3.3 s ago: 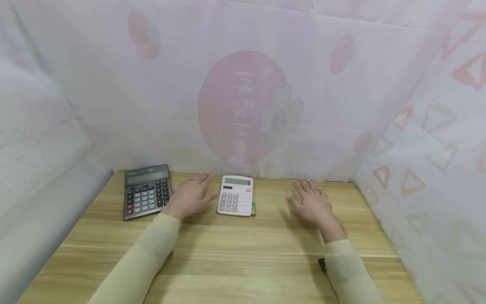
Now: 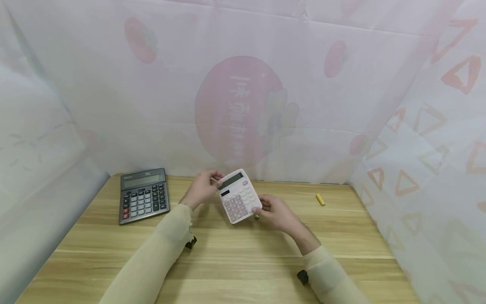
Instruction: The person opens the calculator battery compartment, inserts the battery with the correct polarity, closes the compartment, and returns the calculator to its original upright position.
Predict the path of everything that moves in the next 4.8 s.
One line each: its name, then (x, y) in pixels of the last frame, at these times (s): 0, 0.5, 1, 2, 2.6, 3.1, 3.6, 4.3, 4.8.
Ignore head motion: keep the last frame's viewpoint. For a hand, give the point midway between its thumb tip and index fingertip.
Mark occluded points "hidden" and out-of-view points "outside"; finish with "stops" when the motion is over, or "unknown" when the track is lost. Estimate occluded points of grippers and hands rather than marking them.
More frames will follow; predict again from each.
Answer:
white calculator: (239, 197) (241, 189) (242, 184) (242, 188) (242, 189) (241, 193) (239, 201) (239, 212) (238, 217)
left hand: (218, 180) (217, 179) (225, 176) (231, 188) (229, 188) (225, 189) (221, 197) (218, 206) (217, 211)
right hand: (246, 203) (249, 192) (248, 191) (244, 192) (242, 196) (245, 200) (248, 200) (252, 195) (254, 195)

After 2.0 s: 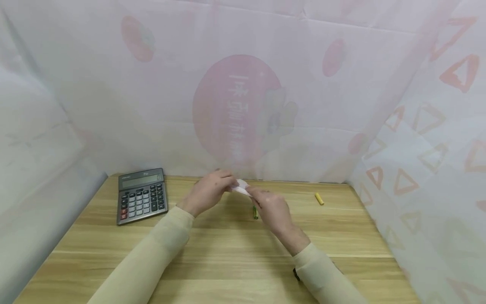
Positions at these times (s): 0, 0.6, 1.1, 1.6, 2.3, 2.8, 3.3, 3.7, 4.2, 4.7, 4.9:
white calculator: (241, 187) (241, 189) (240, 193) (238, 201) (237, 212) (237, 217) (237, 220) stops
left hand: (229, 187) (228, 187) (223, 189) (219, 197) (217, 206) (216, 211) (212, 219) (211, 222) (218, 211) stops
right hand: (242, 192) (241, 196) (244, 200) (247, 200) (251, 195) stops

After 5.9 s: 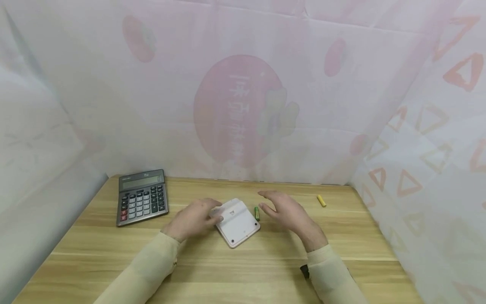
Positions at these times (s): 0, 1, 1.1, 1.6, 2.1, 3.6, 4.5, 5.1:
white battery cover: (229, 209) (229, 209) (229, 209) (229, 209) (229, 210) (227, 211) (228, 210) (237, 203)

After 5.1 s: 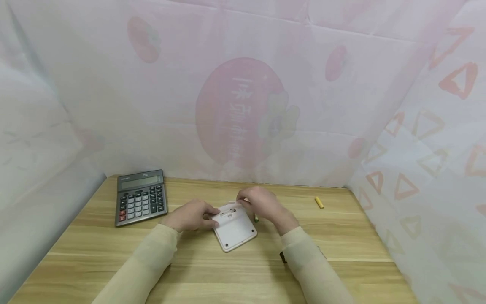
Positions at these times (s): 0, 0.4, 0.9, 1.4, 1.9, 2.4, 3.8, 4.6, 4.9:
white battery cover: (237, 203) (250, 199) (263, 195) (270, 200) (271, 203) (271, 204) hidden hidden hidden
right hand: (232, 202) (246, 199) (259, 197) (265, 199) (265, 202) (267, 204) (249, 217) (249, 216) (247, 213)

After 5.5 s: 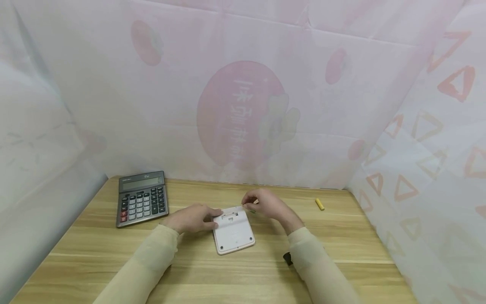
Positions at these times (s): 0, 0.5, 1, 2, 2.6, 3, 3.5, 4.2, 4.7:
right hand: (237, 205) (227, 203) (220, 205) (218, 217) (219, 217) (219, 217) (230, 206) (249, 199) (263, 202)

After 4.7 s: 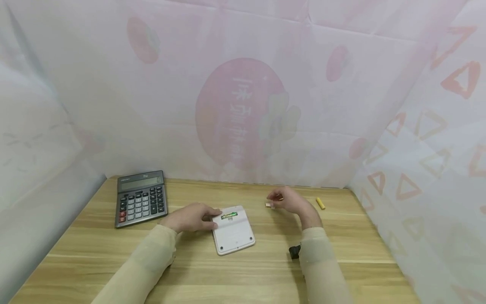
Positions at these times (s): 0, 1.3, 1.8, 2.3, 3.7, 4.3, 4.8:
white battery cover: (271, 205) (272, 207) (272, 206) (265, 203) (235, 209) (228, 211) (228, 214)
right hand: (263, 201) (267, 208) (267, 205) (259, 202) (230, 207) (225, 210) (223, 212)

